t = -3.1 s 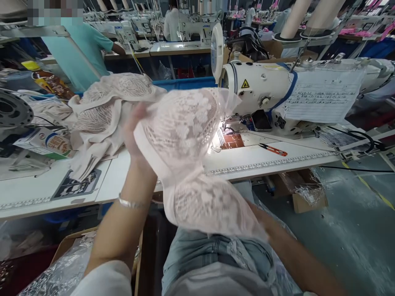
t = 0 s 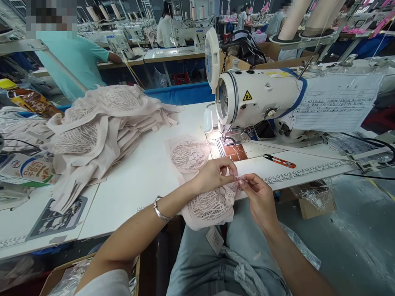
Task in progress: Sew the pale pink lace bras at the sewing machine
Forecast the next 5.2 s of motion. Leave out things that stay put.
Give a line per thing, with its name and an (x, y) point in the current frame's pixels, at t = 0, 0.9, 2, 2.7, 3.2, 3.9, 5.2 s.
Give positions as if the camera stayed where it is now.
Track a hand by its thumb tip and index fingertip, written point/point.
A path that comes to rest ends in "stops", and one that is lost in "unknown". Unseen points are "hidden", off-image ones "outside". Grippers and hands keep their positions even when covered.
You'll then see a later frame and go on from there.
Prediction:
pale pink lace bra: (204, 191) (202, 174) (202, 174) (201, 173) (208, 194) (218, 185) (248, 268)
left hand: (237, 178)/(235, 176) (242, 180)/(241, 179) (237, 178)/(241, 178) (239, 179)/(240, 178) (235, 179)/(229, 178) (201, 173)/(203, 173) (247, 244)/(247, 239)
right hand: (239, 179)/(240, 180) (243, 178)/(240, 178) (248, 179)/(242, 179) (256, 171)/(242, 181) (256, 176)/(254, 177) (263, 170)/(268, 163) (248, 246)/(247, 248)

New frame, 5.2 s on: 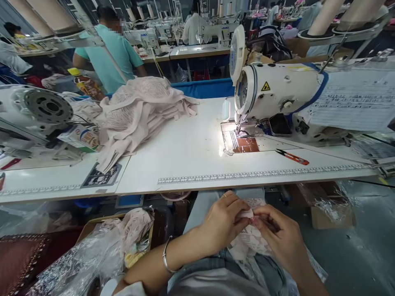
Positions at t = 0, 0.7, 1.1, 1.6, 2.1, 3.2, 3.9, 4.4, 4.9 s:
pale pink lace bra: (248, 234) (247, 221) (243, 216) (247, 217) (254, 216) (253, 222) (246, 213) (238, 218) (239, 216)
left hand: (249, 217)/(251, 212) (239, 204)/(240, 202) (235, 199)/(235, 198) (238, 209)/(240, 208) (237, 203)/(236, 202) (228, 195)/(221, 200) (230, 199)/(225, 202) (230, 210)/(228, 210) (227, 209)/(224, 210)
right hand: (250, 217)/(250, 220) (262, 219)/(256, 200) (250, 223)/(244, 217) (260, 202)/(259, 207) (291, 226)/(289, 210) (299, 199)/(293, 209) (266, 226)/(258, 213) (244, 231)/(253, 228) (251, 218)/(245, 214)

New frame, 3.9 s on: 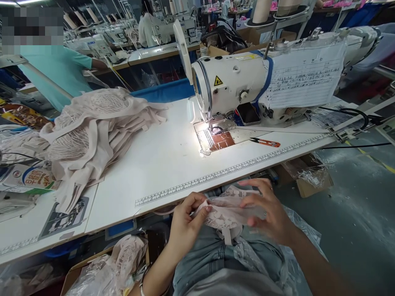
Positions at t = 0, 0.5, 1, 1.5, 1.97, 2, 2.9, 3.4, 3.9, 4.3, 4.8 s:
pale pink lace bra: (228, 214) (223, 220) (224, 217) (225, 219) (224, 217) stops
left hand: (209, 204)/(207, 207) (212, 215)/(212, 215) (210, 215)/(207, 216) (208, 213)/(207, 212) (206, 212)/(206, 213) (206, 211)/(206, 213) (205, 211)/(205, 216) (204, 211)/(204, 215) (204, 211)/(203, 216) (203, 212)/(204, 217) (206, 211)/(207, 215)
right hand: (247, 223)/(241, 209) (231, 231)/(240, 225) (237, 214)/(230, 213) (242, 212)/(239, 214) (240, 204)/(242, 211) (240, 203)/(241, 211) (237, 208)/(234, 203) (239, 208)/(240, 202) (240, 205)/(244, 207) (241, 198)/(246, 203) (246, 201)/(252, 200)

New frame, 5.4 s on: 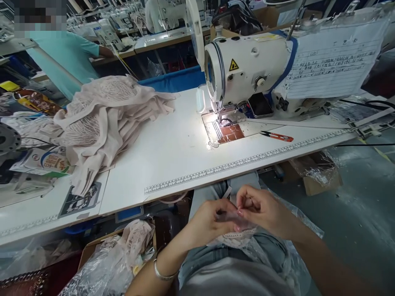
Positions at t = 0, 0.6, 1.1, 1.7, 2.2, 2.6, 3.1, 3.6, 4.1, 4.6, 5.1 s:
pale pink lace bra: (238, 230) (236, 217) (238, 220) (237, 211) (235, 212) (236, 213) (236, 213) (242, 218) (242, 218) (238, 216) (238, 214)
left hand: (242, 225)/(239, 217) (234, 207)/(227, 214) (235, 215)/(232, 222) (226, 204)/(222, 212) (224, 203)/(218, 213) (223, 201)/(216, 211) (224, 200)/(215, 210) (246, 202)/(239, 210) (248, 202)/(240, 210) (243, 194)/(237, 204) (243, 194)/(239, 201)
right hand: (236, 210)/(242, 210) (255, 208)/(252, 208) (255, 212)/(254, 213) (249, 189)/(248, 192) (247, 187)/(253, 188) (248, 187)/(249, 187) (251, 186)/(254, 188) (240, 194)/(242, 194) (240, 192)/(243, 191) (249, 197)/(244, 196) (244, 195)/(248, 198)

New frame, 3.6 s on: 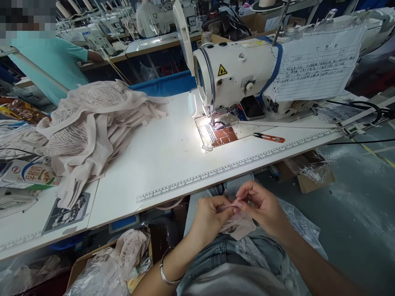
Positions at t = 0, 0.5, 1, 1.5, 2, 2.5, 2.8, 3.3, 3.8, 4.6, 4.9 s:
left hand: (242, 206)/(235, 215) (244, 206)/(236, 215) (238, 199)/(233, 209) (238, 199)/(235, 206) (236, 197)/(235, 209) (235, 197)/(232, 210) stops
right hand: (235, 199)/(237, 199) (235, 197)/(238, 195) (244, 201)/(239, 200) (239, 199)/(243, 202) (239, 198)/(245, 202) stops

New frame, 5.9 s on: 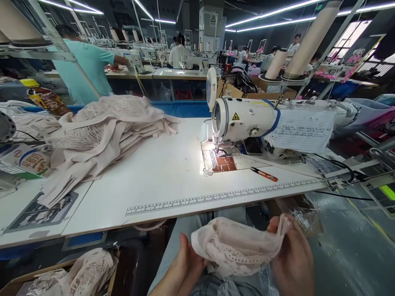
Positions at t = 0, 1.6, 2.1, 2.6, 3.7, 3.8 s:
pale pink lace bra: (236, 247) (209, 203) (204, 192) (188, 198) (191, 181) (191, 180)
left hand: (184, 232)/(215, 235) (190, 178)/(185, 199) (187, 174)/(184, 193) (189, 202)/(195, 206) (193, 187)/(187, 201) (188, 180)/(185, 198)
right hand: (282, 220)/(280, 221) (199, 211)/(198, 198) (190, 204)/(190, 194) unknown

